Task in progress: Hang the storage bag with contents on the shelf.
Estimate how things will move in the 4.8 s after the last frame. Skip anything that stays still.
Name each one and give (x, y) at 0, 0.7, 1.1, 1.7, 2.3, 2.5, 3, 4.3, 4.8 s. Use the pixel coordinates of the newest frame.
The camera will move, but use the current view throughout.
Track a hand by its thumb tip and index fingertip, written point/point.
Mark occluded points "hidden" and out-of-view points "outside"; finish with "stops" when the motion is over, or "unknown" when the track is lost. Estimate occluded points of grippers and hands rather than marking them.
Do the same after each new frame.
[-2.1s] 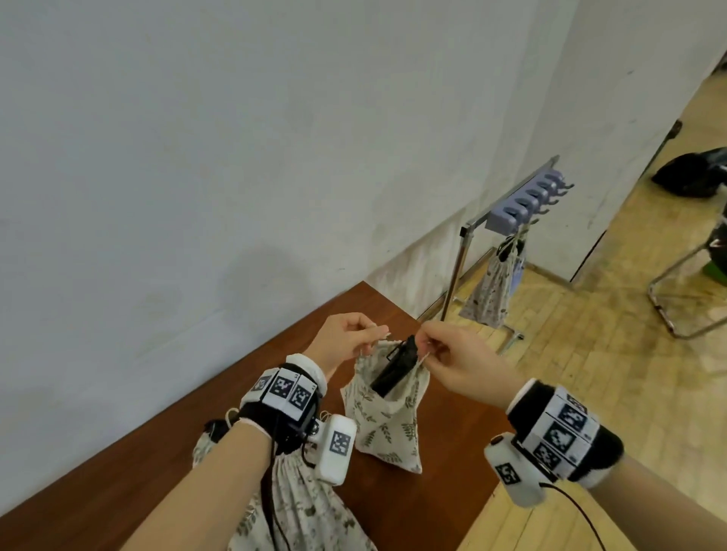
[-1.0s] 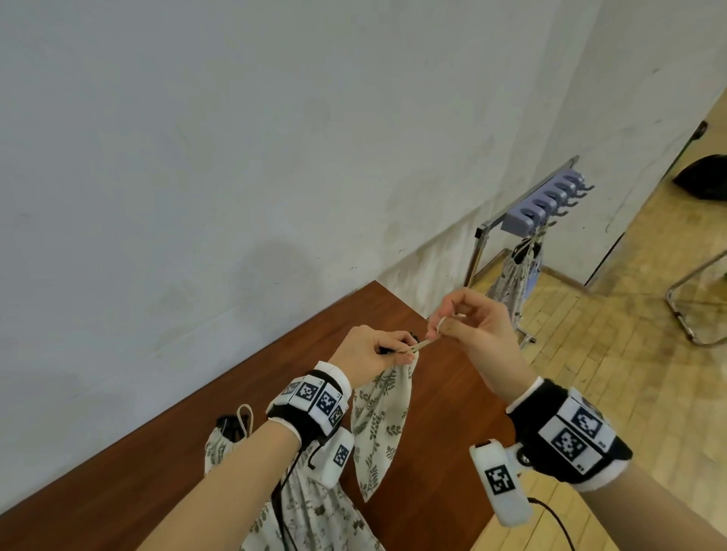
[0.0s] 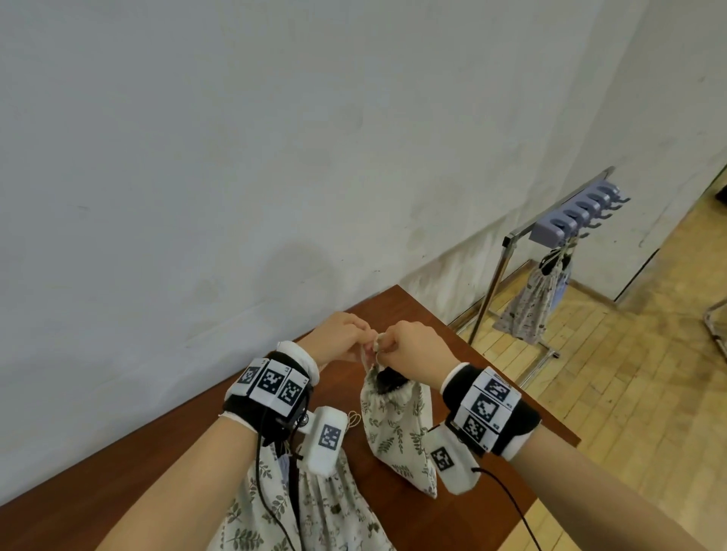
small leaf-print drawstring bag: (399, 426) (433, 405) (596, 389) outside (663, 276) (634, 265) (595, 261) (578, 279) (578, 279)
left hand: (373, 336)/(372, 347) (453, 325)/(462, 329) (627, 316)/(630, 315) outside (678, 220)/(686, 216) (637, 217)/(639, 215) (581, 222)/(584, 213) (588, 241)/(596, 242) (603, 303)/(582, 264)
right hand: (380, 350)/(392, 364) (445, 301)/(433, 296) (639, 270)/(634, 273) outside (682, 225)/(680, 228) (647, 216)/(646, 225) (591, 218)/(602, 222) (638, 234)/(628, 229) (641, 314)/(650, 283)

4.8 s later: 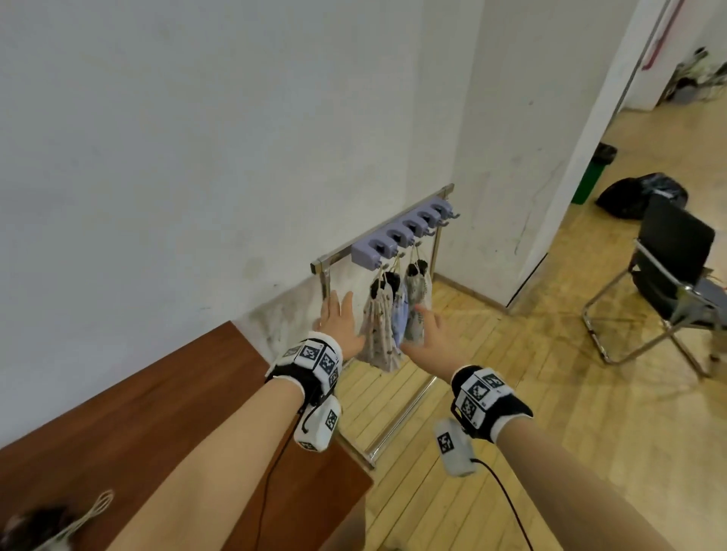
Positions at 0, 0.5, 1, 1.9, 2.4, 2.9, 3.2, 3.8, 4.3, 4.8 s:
cream floral drawstring bag: (40, 537) (40, 537) (40, 537) outside outside (202, 514) (392, 478) (458, 315) (454, 263) (444, 247)
left hand: (362, 335)/(347, 292) (187, 491)/(170, 420) outside (29, 537)/(25, 521) (73, 452)/(78, 433) (259, 414)/(281, 389) (411, 341)/(423, 316) (446, 268)/(445, 262) (440, 228)/(435, 220) (418, 232)/(419, 226)
right hand: (399, 343)/(416, 307) (213, 479)/(255, 400) outside/(70, 522) (62, 528)/(75, 509) (139, 475)/(131, 458) (247, 402)/(244, 398) (417, 329)/(403, 334) (456, 268)/(459, 273) (453, 229)/(454, 228) (430, 229)/(434, 228)

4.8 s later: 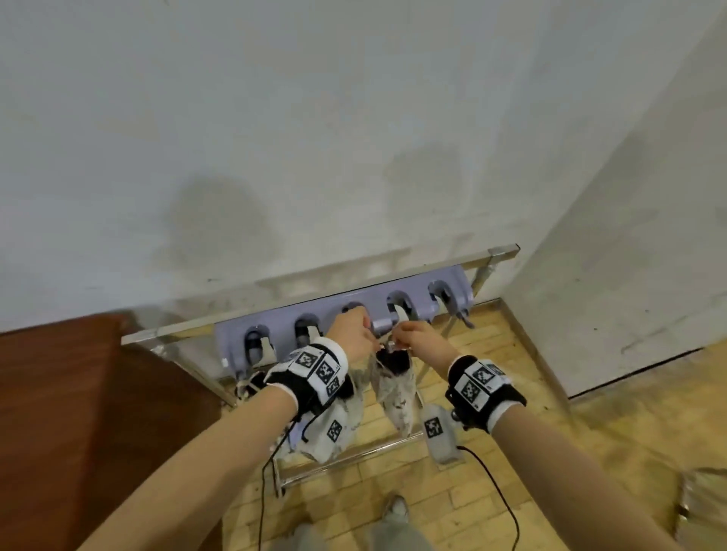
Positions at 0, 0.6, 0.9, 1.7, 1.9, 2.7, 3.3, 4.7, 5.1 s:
cream floral drawstring bag: (394, 389) (376, 396) stops
left hand: (366, 337)/(367, 330) (272, 353)/(270, 350) outside outside outside outside outside outside (324, 536)/(316, 539)
right hand: (397, 337)/(394, 345) (314, 319)/(310, 318) (90, 408)/(83, 408) outside outside outside outside outside outside

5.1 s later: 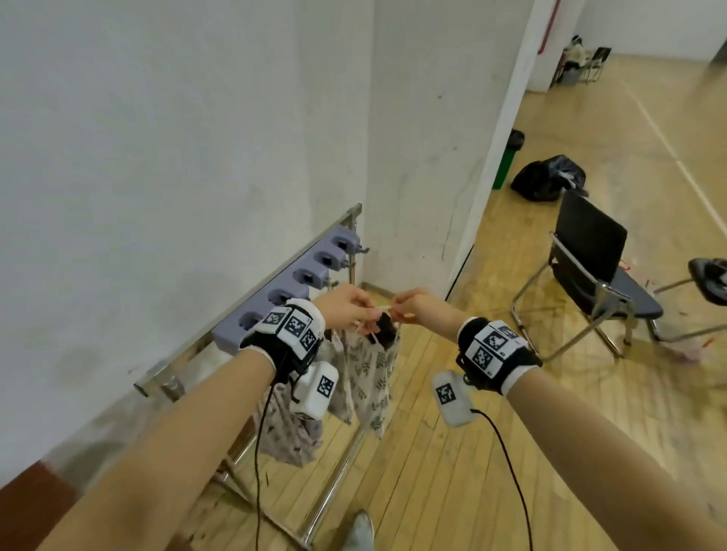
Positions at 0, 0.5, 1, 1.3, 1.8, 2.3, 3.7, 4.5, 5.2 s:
large leaf-print drawstring bag: (373, 375) (382, 315) (352, 292) (358, 301) (350, 302) stops
left hand: (381, 315)/(378, 323) (366, 266)/(366, 271) (340, 263)/(344, 267) (345, 269)/(347, 274) (332, 272)/(345, 271) (232, 368)/(228, 348) unknown
right hand: (395, 313)/(396, 321) (380, 265)/(381, 260) (352, 261)/(353, 265) (357, 266)/(354, 273) (387, 265)/(381, 265) (291, 360)/(280, 353) outside outside unknown

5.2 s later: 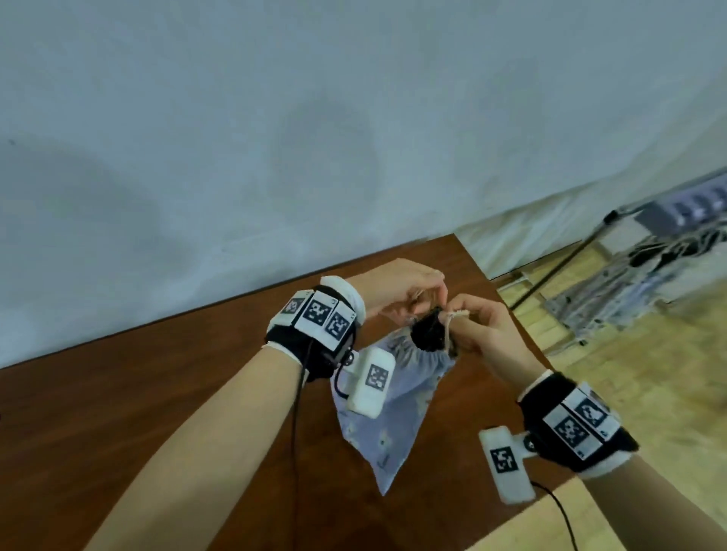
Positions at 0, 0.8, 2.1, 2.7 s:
lavender-blue drawstring bag: (394, 403) outside outside outside
left hand: (443, 282)/(442, 308) outside outside outside
right hand: (439, 316)/(449, 328) outside outside outside

